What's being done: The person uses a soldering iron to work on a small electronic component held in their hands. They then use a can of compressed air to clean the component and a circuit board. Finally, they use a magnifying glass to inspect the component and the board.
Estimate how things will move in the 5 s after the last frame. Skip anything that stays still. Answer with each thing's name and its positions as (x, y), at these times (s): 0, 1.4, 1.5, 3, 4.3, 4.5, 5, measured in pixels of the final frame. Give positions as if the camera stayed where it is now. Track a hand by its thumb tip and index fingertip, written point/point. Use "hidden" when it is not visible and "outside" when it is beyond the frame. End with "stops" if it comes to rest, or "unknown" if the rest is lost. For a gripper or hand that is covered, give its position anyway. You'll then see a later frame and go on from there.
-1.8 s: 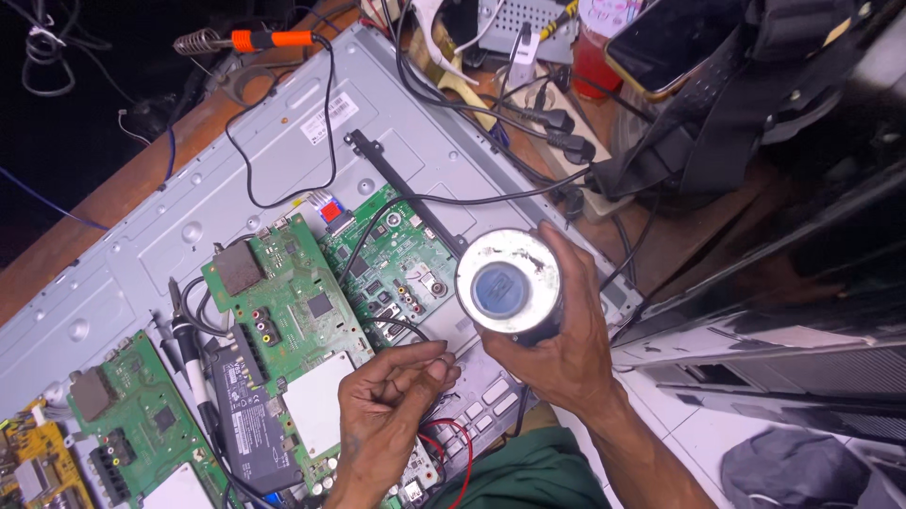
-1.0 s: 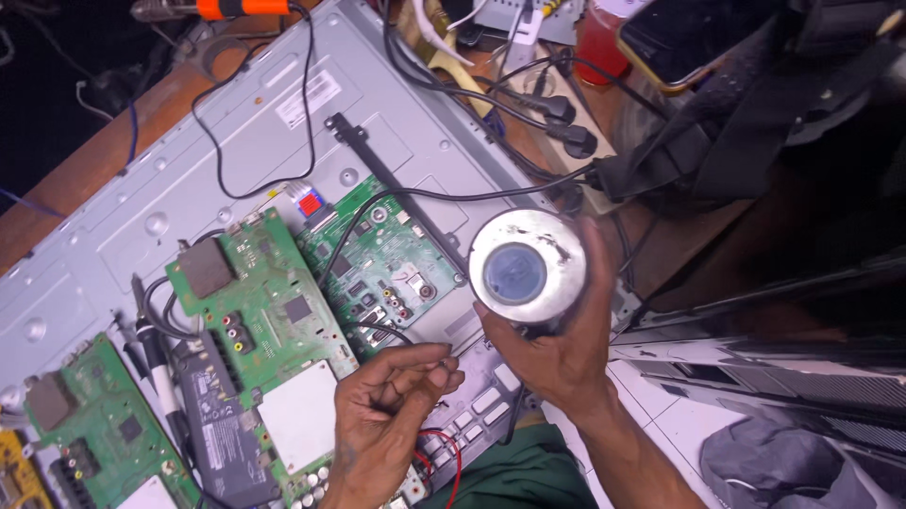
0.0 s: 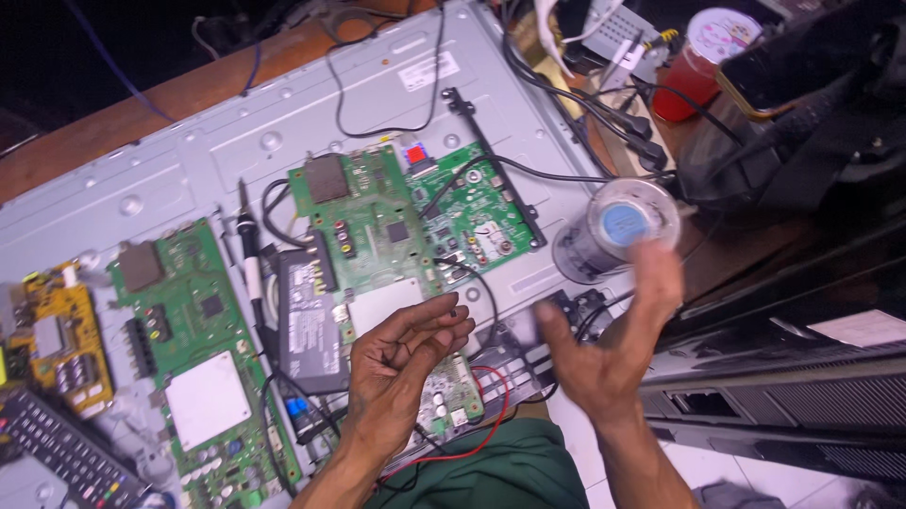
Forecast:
left hand: (445, 335)/(453, 302) (293, 378)/(275, 321) (312, 369)/(291, 319) (243, 438)/(317, 361) (251, 412)/(335, 366) (255, 411)/(335, 366) (308, 387)/(316, 362)
right hand: (544, 314)/(640, 250) (345, 358)/(342, 351) (344, 363)/(341, 356) (314, 369)/(296, 350) (325, 368)/(311, 350) (327, 373)/(307, 347) (332, 353)/(324, 343)

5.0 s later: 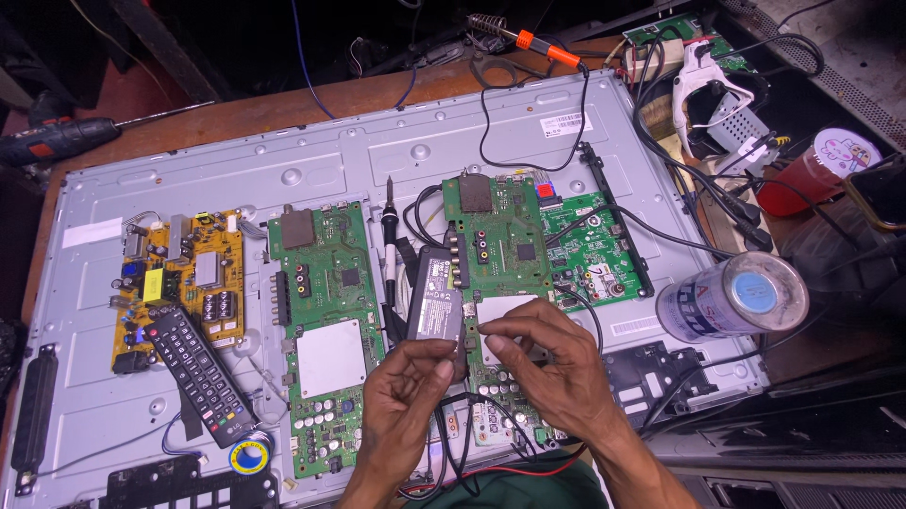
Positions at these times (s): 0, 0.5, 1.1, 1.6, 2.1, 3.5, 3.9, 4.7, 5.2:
tiny black chip: (459, 348) (463, 368) (491, 365) hidden hidden (475, 338) stops
left hand: (450, 368)/(454, 349) (453, 373)/(458, 358) (477, 401)/(478, 375) (410, 371)/(479, 347) (412, 368)/(471, 342) (403, 366)/(456, 321) (406, 367)/(458, 321) (404, 376)/(450, 322) (405, 380)/(448, 324)
right hand: (492, 342)/(482, 332) (473, 383)/(468, 368) (505, 371)/(500, 357) (482, 365)/(470, 340) (481, 364)/(473, 332) (487, 350)/(477, 332) (498, 344)/(484, 322) (495, 349)/(480, 324) (488, 350)/(479, 338)

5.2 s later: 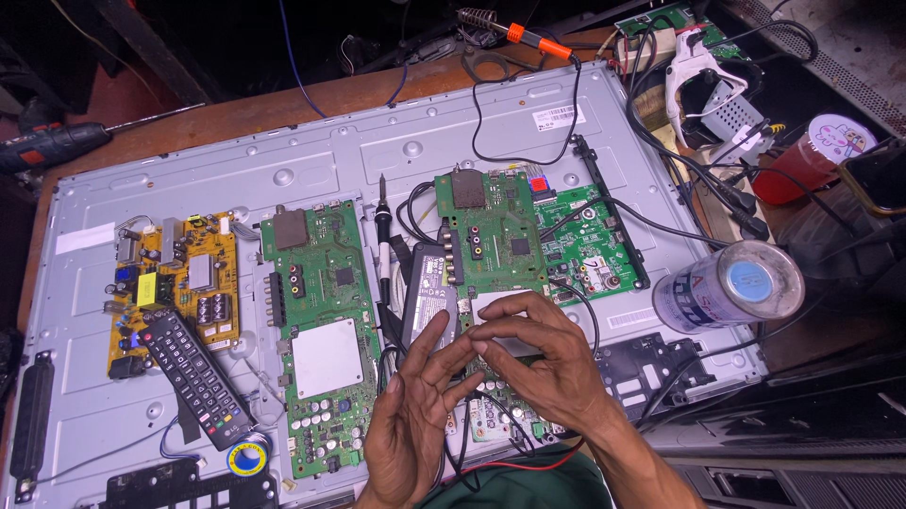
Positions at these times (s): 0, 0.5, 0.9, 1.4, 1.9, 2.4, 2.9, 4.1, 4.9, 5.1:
tiny black chip: (469, 338) (473, 339) (471, 339) (467, 337) (462, 338) (453, 339) hidden (315, 436) (261, 441) (260, 439)
left hand: (398, 375)/(441, 319) (397, 375)/(442, 320) (397, 377)/(443, 320) (389, 380)/(436, 322) (385, 380)/(433, 321) (377, 382)/(427, 323) (303, 444)/(362, 358) outside/(311, 438) outside/(258, 444) outside/(255, 443)
right hand: (481, 343)/(472, 332) (482, 346)/(471, 328) (480, 344)/(473, 330) (480, 344)/(464, 328) (471, 341)/(455, 332) (459, 344)/(450, 334) (396, 377)/(374, 360) (260, 459)/(250, 434) (296, 419)/(281, 361) (287, 411)/(279, 362)

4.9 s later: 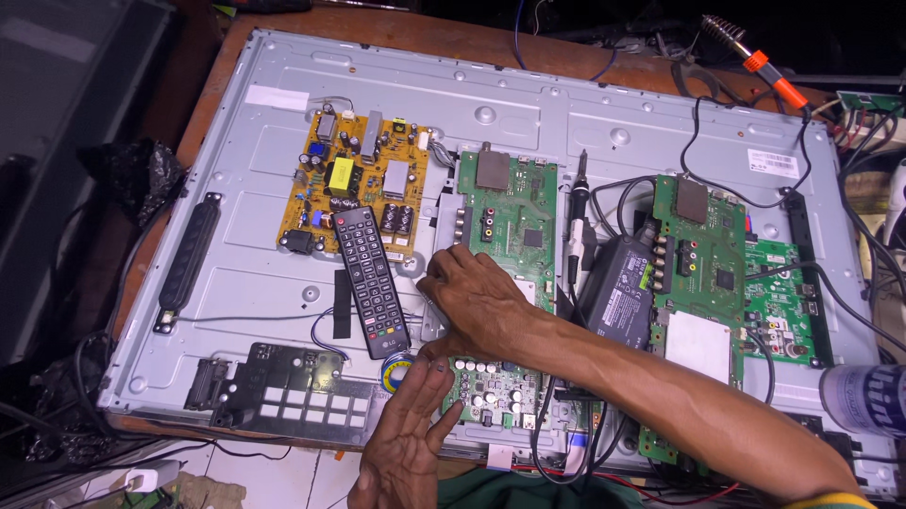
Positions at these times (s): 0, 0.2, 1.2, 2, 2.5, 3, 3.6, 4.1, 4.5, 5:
tiny black chip: (440, 369) (444, 367) (663, 317) (627, 348) (642, 367) (657, 388) (649, 384) (650, 394) (650, 387) (648, 385)
clear double magnifying lens: (429, 325) (429, 325) (810, 401) (820, 452) outside hidden hidden hidden hidden hidden
left hand: (368, 462)/(419, 368) (369, 463)/(421, 367) (615, 353)/(630, 311) (620, 372)/(608, 336) (636, 384)/(624, 349) (644, 405)/(635, 367) (640, 398)/(631, 364) (644, 404)/(634, 375) (653, 408)/(638, 370) (648, 394)/(637, 369)
right hand: (430, 356)/(432, 294) (427, 345)/(430, 294) (717, 444)/(743, 376) (743, 501)/(784, 444) outside/(794, 499) outside outside outside outside outside

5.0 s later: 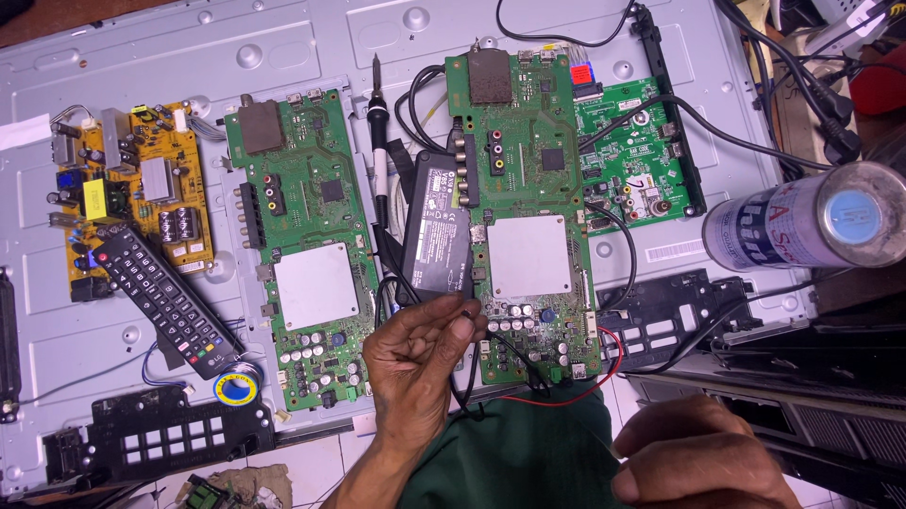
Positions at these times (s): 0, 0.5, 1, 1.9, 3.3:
tiny black chip: (469, 315) (480, 325) (493, 332) (513, 333) (529, 305)
left hand: (467, 326)/(456, 302) (477, 338)/(467, 319) (494, 346)/(486, 324) (515, 351)/(508, 330) (529, 327)/(520, 299)
right hand: outside outside outside (594, 508)/(651, 488) (600, 459)/(601, 373)

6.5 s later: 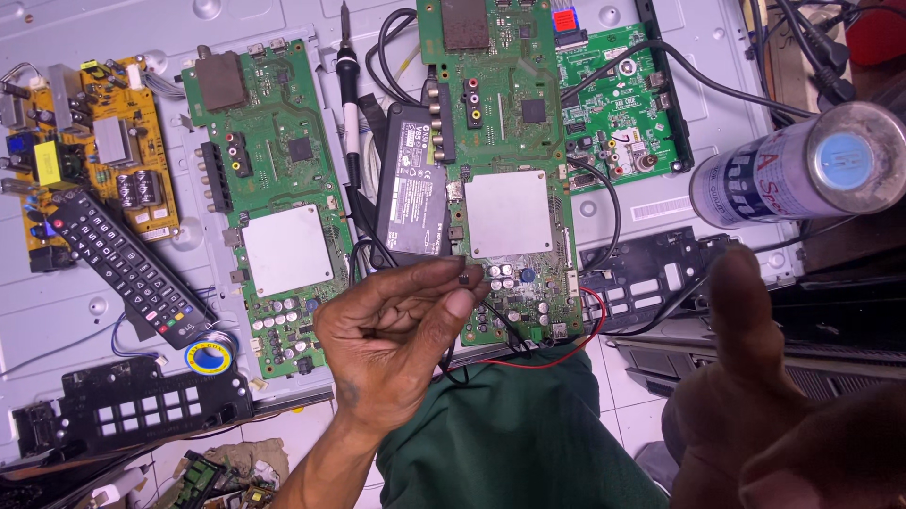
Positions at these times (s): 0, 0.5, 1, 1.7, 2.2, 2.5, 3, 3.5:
tiny black chip: (466, 276) (469, 283) (486, 280) (486, 278) (520, 295) (538, 310) (539, 311) (526, 312)
clear double magnifying lens: hidden hidden hidden (676, 370) (651, 382) (647, 423) hidden hidden
left hand: (467, 301)/(454, 273) (469, 306)/(462, 278) (482, 297)/(477, 275) (483, 287)/(477, 274) (517, 303)/(516, 288) (532, 312)/(536, 303) (531, 311)/(535, 305) (518, 312)/(520, 303)

